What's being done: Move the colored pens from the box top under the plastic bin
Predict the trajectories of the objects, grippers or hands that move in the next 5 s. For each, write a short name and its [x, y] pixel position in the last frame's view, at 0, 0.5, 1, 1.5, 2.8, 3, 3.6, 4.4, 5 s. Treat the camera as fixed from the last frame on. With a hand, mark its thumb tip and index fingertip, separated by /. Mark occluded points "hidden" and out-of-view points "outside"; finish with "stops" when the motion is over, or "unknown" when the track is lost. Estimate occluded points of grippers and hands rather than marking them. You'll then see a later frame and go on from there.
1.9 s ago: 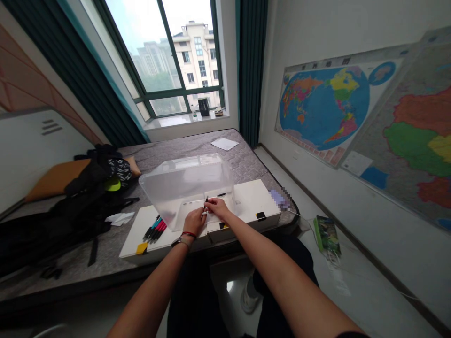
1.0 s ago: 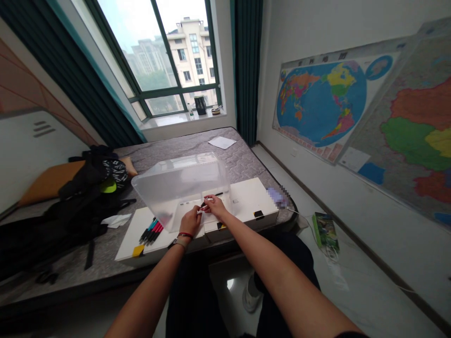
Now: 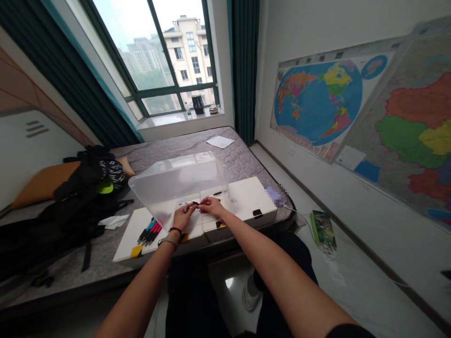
black and white pen: [195, 205] [185, 204] [187, 204] [184, 206] stops
left hand: [196, 206]/[196, 205] [187, 202]/[187, 200] [189, 203]/[189, 202] [190, 205]/[190, 204] [189, 204]/[190, 205] stops
right hand: [198, 207]/[202, 205] [195, 215]/[197, 214] [196, 223]/[196, 221] [209, 198]/[207, 195] [213, 197]/[212, 196] [208, 195]/[207, 194] [181, 206]/[179, 207] [214, 196]/[212, 194] [214, 198]/[214, 198]

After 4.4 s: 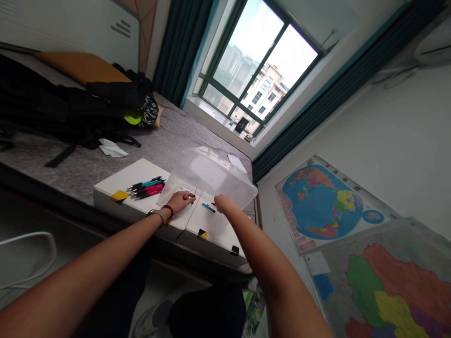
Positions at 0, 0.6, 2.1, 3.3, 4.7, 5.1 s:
left hand: [196, 198]/[194, 199] [196, 198]/[193, 200] [197, 198]/[194, 202] [197, 189]/[196, 195] [192, 200]/[192, 199] [193, 204]/[194, 204]
right hand: [218, 207]/[216, 204] [215, 208]/[213, 208] [197, 196]/[196, 193] [211, 200]/[206, 201] [201, 206]/[198, 202] [199, 207]/[199, 202]

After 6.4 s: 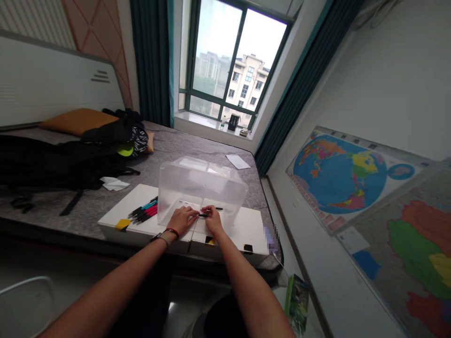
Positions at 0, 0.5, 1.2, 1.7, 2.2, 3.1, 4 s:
right hand: [208, 220]/[205, 211] [206, 213]/[209, 208] [203, 211]/[205, 212] [203, 210]/[204, 212] [201, 211]/[204, 212] [203, 210]/[204, 212] [206, 207]/[204, 214]

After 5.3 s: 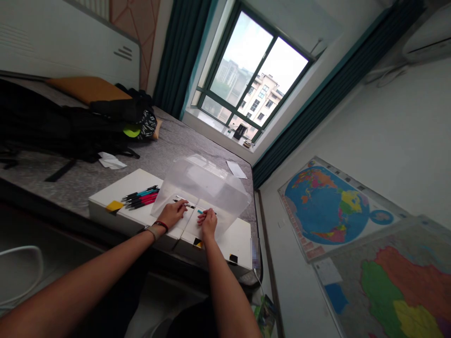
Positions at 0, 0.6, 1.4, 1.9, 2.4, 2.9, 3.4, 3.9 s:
black and white pen: [188, 206] [191, 217] [192, 219] [191, 219] [192, 216] stops
left hand: [186, 207]/[189, 203] [188, 214]/[190, 214] [188, 216]/[189, 215] [188, 214]/[189, 214] [188, 215]/[189, 214] stops
right hand: [212, 208]/[204, 213] [211, 208]/[202, 214] [204, 207]/[204, 207] [179, 198]/[177, 195] [178, 199]/[177, 197] [206, 209]/[204, 211] [203, 215]/[204, 216] [204, 214]/[205, 210]

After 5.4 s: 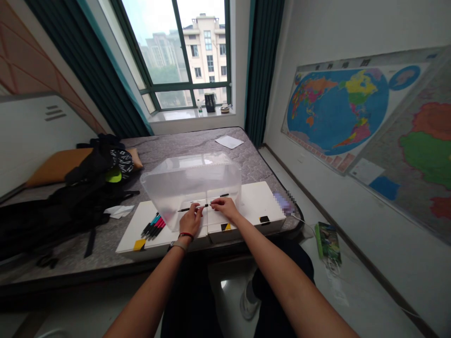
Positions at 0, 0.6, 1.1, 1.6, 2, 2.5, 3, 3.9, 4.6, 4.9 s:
right hand: [212, 206]/[211, 203] [211, 206]/[211, 204] [211, 205]/[211, 206] [212, 205]/[211, 202] [211, 204]/[211, 207] [211, 203]/[211, 207] [215, 201]/[217, 195] [188, 205]/[186, 204] [212, 204]/[213, 203] [212, 206]/[213, 204]

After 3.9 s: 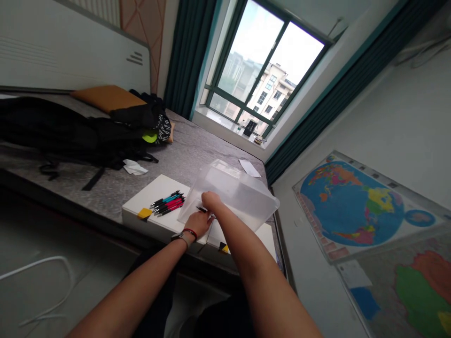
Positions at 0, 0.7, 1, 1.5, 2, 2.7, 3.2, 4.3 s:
right hand: [201, 204]/[201, 203] [226, 219]/[225, 218] [225, 221]/[224, 218] [224, 221]/[224, 219] [224, 222]/[223, 220] [225, 219]/[222, 222] stops

